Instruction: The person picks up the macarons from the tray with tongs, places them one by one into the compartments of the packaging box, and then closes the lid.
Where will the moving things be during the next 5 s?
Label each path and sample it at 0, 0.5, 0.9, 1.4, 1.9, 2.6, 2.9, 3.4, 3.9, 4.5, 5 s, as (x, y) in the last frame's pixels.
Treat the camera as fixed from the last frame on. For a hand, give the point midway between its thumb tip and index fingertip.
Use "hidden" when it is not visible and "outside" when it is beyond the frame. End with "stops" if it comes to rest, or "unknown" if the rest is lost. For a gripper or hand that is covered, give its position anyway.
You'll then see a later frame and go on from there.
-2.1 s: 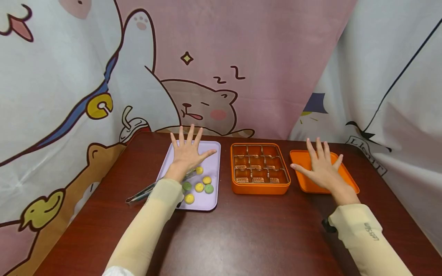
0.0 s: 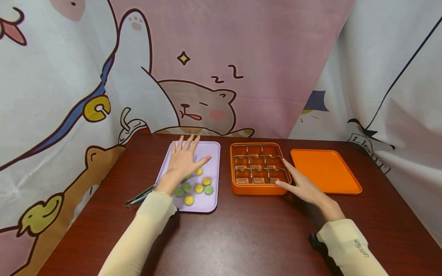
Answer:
metal tongs: (146, 194) (146, 194) (146, 194) (146, 194) (146, 194) (146, 194) (165, 184) (166, 183) (165, 175) (158, 180) (157, 181)
left hand: (209, 146) (200, 149) (189, 153) (176, 158) (170, 168) (167, 179) (167, 182) (166, 187) (162, 182) (153, 186) (153, 187)

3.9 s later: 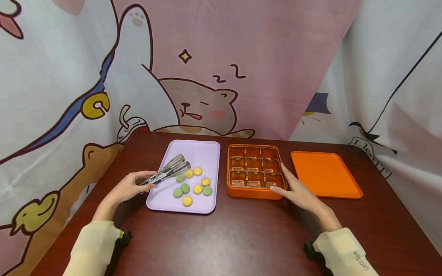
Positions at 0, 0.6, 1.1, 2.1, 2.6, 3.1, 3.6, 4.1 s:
metal tongs: (163, 175) (156, 179) (155, 181) (165, 171) (175, 167) (186, 165) (198, 165) (206, 166)
green macaron: (180, 178) (180, 178) (179, 177) (187, 165) (197, 161) (206, 159) (219, 160) (227, 163)
left hand: (160, 182) (152, 186) (151, 186) (159, 178) (170, 172) (179, 170) (193, 169) (200, 171)

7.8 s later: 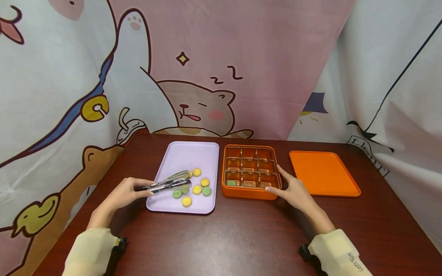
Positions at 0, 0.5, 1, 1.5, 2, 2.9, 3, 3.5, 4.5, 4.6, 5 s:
metal tongs: (163, 185) (161, 188) (161, 189) (163, 183) (168, 177) (184, 167) (188, 166) (197, 163) (207, 162) stops
green macaron: (184, 189) (184, 189) (185, 183) (186, 176) (189, 169) (206, 159) (208, 157) (218, 155) (227, 153) stops
left hand: (158, 190) (157, 193) (157, 193) (158, 188) (162, 184) (179, 173) (182, 172) (192, 169) (203, 167) stops

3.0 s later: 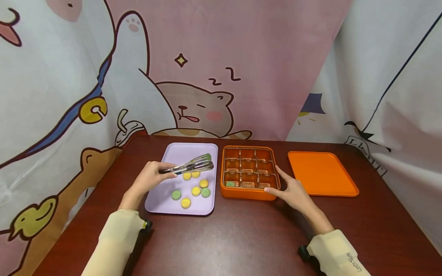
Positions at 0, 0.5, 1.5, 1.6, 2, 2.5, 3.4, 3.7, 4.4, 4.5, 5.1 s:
metal tongs: (186, 167) (196, 165) (206, 163) (207, 163) (209, 164) (209, 164) (176, 176) (165, 181) (155, 192) (154, 192) (153, 195)
green macaron: (207, 158) (216, 156) (226, 154) (227, 154) (229, 156) (230, 170) stops
left hand: (181, 173) (191, 170) (202, 168) (203, 168) (205, 169) (204, 169) (170, 182) (159, 188) (150, 198) (149, 198) (148, 201)

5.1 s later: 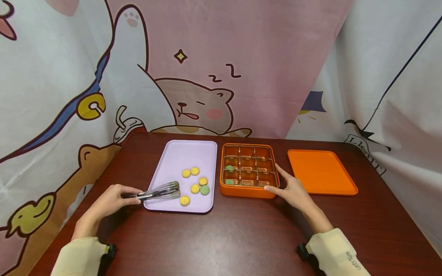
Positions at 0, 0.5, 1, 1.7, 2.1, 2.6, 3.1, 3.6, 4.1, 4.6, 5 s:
metal tongs: (152, 193) (160, 181) (171, 166) (189, 154) (197, 152) (206, 151) (211, 151) (213, 153) (197, 153) (179, 159) (169, 167)
green macaron: (175, 189) (182, 175) (192, 161) (207, 148) (216, 145) (223, 143) (228, 144) (229, 157) stops
left hand: (147, 199) (154, 186) (164, 173) (183, 160) (193, 157) (202, 156) (207, 155) (209, 160) (193, 158) (174, 165) (164, 174)

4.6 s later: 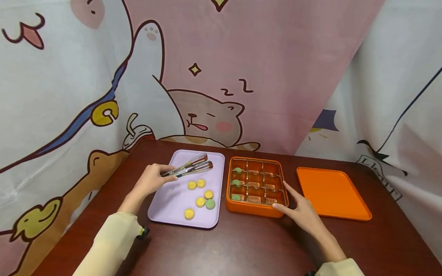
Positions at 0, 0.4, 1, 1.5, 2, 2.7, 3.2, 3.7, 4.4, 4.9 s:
metal tongs: (186, 169) (176, 176) (170, 188) (170, 187) (171, 184) (183, 178) (191, 177) (200, 177) (211, 178) (226, 183)
yellow macaron: (192, 185) (192, 185) (192, 185) (190, 183) (189, 179) (200, 173) (209, 171) (217, 172) (229, 175) (244, 181)
left hand: (181, 175) (171, 183) (164, 193) (163, 194) (164, 191) (175, 186) (184, 183) (192, 183) (203, 185) (217, 189)

